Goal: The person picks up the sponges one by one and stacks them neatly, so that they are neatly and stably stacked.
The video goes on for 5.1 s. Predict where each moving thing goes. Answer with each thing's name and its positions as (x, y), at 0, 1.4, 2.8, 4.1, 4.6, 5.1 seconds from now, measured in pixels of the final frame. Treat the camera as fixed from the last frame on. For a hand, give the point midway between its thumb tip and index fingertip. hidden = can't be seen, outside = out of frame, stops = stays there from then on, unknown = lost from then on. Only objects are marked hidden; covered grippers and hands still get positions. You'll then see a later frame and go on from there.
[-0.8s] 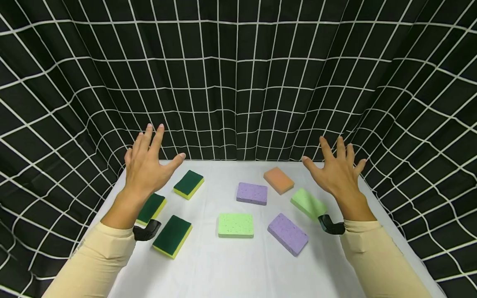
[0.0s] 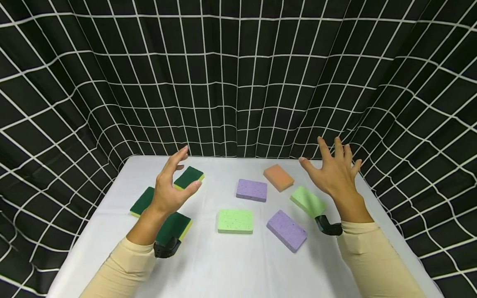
left hand: (197, 166) (228, 206) (229, 218) stops

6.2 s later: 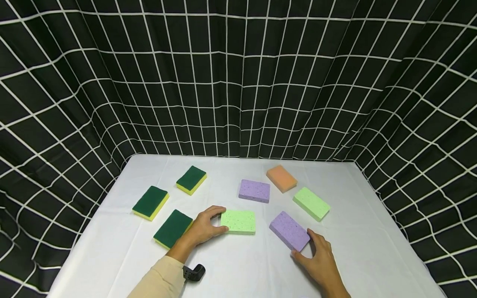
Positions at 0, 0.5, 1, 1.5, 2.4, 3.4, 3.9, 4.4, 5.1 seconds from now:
purple sponge: (290, 232) (290, 229) (288, 214) (272, 203) (245, 207) (240, 217) stops
right hand: (305, 241) (307, 239) (306, 220) (292, 209) (264, 209) (258, 218) stops

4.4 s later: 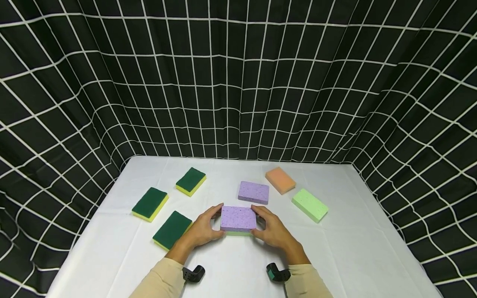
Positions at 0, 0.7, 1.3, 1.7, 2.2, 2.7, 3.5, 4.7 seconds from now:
right hand: (256, 219) (257, 219) (258, 218) (258, 218) (271, 202) (301, 195) (329, 199) (328, 211)

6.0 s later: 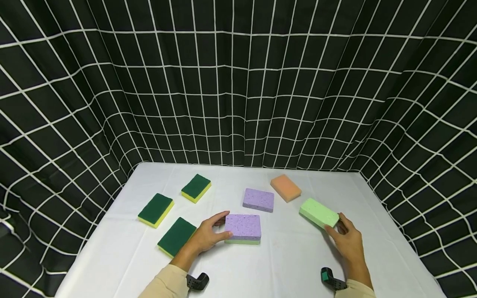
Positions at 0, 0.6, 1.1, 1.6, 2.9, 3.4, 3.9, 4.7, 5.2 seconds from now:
light green sponge: (320, 214) (322, 211) (319, 206) (314, 203) (278, 204) (261, 209) (249, 214) (244, 221) (243, 223)
right hand: (339, 220) (341, 218) (340, 212) (336, 210) (300, 208) (283, 210) (270, 213) (263, 220) (263, 222)

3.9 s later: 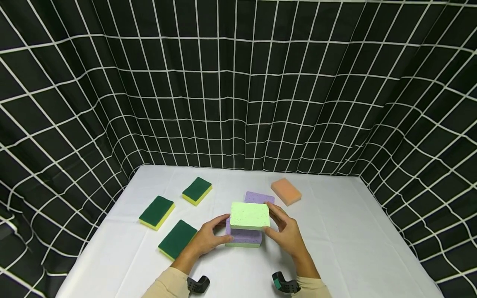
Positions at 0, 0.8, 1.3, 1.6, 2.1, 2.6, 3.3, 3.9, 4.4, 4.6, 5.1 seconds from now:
light green sponge: (250, 216) (244, 223) stops
right hand: (270, 215) (264, 223) (263, 225) (263, 225) (264, 225) (263, 225) (264, 225) (264, 225) (273, 217) (278, 212) (292, 197)

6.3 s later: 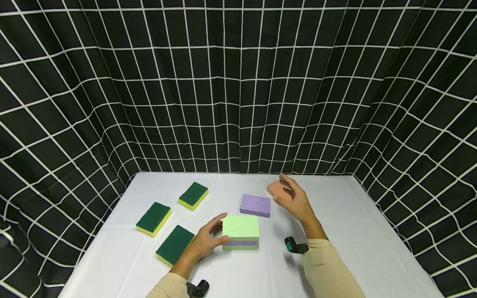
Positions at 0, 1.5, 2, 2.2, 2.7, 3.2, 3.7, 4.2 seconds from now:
purple sponge: (255, 205) (255, 205) (255, 205) (256, 205) (260, 201) (260, 196) (258, 197) (252, 203)
right hand: (282, 186) (272, 203) (269, 206) (271, 205) (276, 201) (277, 196) (277, 197) (270, 203)

